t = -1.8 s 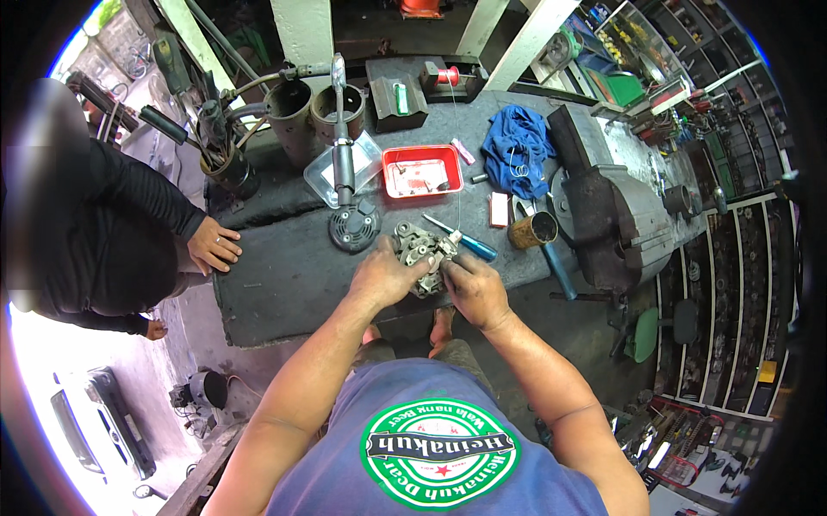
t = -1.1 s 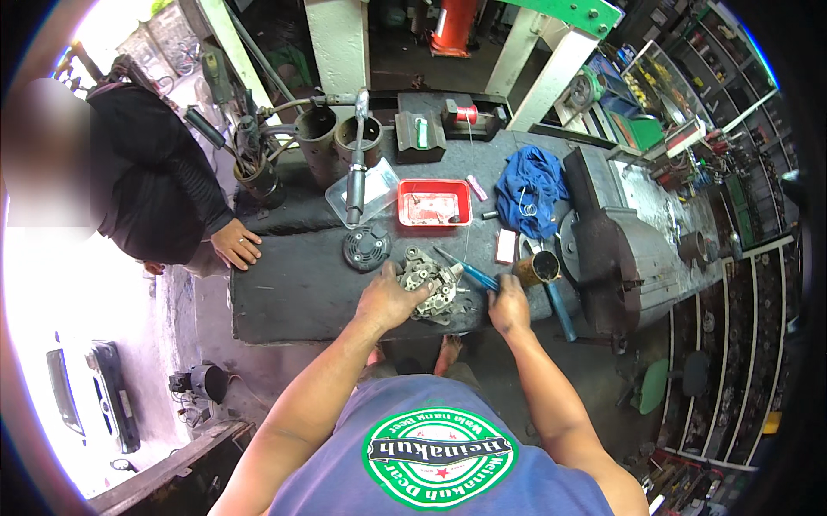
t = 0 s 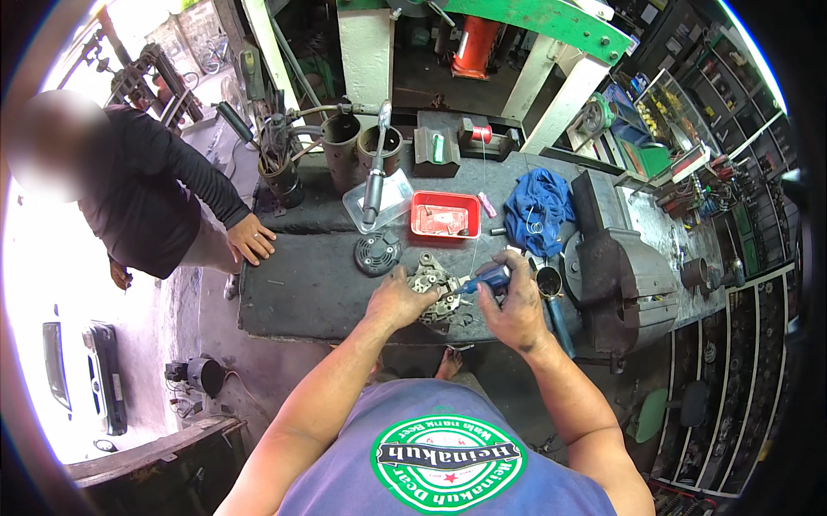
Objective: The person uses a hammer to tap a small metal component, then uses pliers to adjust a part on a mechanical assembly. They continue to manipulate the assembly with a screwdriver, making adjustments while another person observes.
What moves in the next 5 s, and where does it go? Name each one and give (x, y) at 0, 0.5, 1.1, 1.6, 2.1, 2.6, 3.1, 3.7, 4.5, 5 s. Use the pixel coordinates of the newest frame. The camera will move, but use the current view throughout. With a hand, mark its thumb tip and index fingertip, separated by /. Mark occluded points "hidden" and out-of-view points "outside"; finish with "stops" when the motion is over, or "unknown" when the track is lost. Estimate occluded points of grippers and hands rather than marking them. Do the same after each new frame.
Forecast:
blue-handled screwdriver: (481, 281) (485, 277) (471, 285) (466, 282) (470, 283) (469, 291) (468, 289) (468, 287) (454, 293) (464, 289)
right hand: (479, 289)/(496, 258) (485, 281)/(505, 250) (469, 300)/(474, 274) (464, 291)/(470, 261) (471, 294)/(485, 270) (466, 304)/(480, 279) (471, 301)/(481, 281) (468, 298)/(481, 280) (447, 306)/(467, 279) (465, 298)/(466, 275)

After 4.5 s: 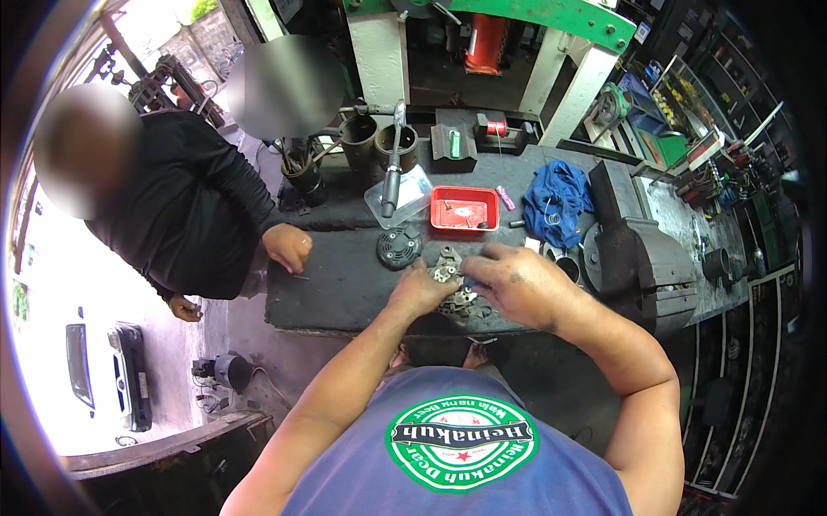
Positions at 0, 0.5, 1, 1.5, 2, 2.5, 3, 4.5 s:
gray metal alternator: (452, 283) (455, 282) (457, 285) (476, 287) (480, 288) (474, 291) (465, 287) (515, 261)
blue-handled screwdriver: (468, 281) (478, 278) (496, 275) (510, 291) (499, 301) (496, 316) (531, 307) (505, 262)
left hand: (457, 285)/(421, 265) (454, 285)/(420, 265) (449, 286)/(436, 258) (452, 300)/(450, 282) (452, 298)/(454, 281) (451, 299)/(456, 279) (440, 305)/(424, 254) (480, 301)/(467, 235)
right hand: (462, 294)/(481, 268) (480, 287)/(481, 265) (498, 282)/(515, 250) (515, 293)/(540, 271) (494, 312)/(516, 292) (491, 328)/(513, 317) (530, 297)/(556, 271) (486, 257)/(467, 246)

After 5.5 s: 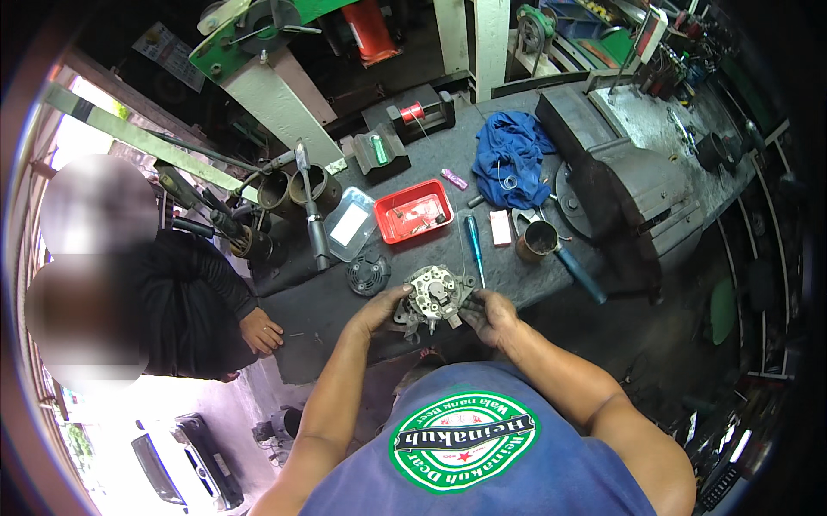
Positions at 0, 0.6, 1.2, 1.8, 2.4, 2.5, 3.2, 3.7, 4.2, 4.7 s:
gray metal alternator: (434, 298) (417, 315) (417, 315) (417, 315) (417, 315) (417, 315) (417, 315) (421, 315) (410, 319) (423, 328)
blue-handled screwdriver: (476, 248) (476, 248) (476, 248) (484, 261) (488, 292) (489, 296) (477, 288) (446, 319) (422, 318) hidden
left hand: (408, 287)/(416, 290) (399, 297)/(383, 280) (437, 329)/(433, 316) (387, 329)/(385, 325) (407, 321)/(408, 312) (406, 321)/(407, 312) (414, 312)/(412, 300) (429, 315)/(427, 306) (434, 323)/(425, 303) (430, 322)/(426, 302)
right hand: (474, 291)/(463, 291) (498, 278)/(481, 284) (425, 290)/(413, 279) (471, 235)/(468, 206) (502, 289)/(523, 260) (502, 294)/(525, 266) (486, 292)/(507, 264) (452, 330)/(448, 313) (425, 326)/(412, 307) (410, 344)/(407, 310)

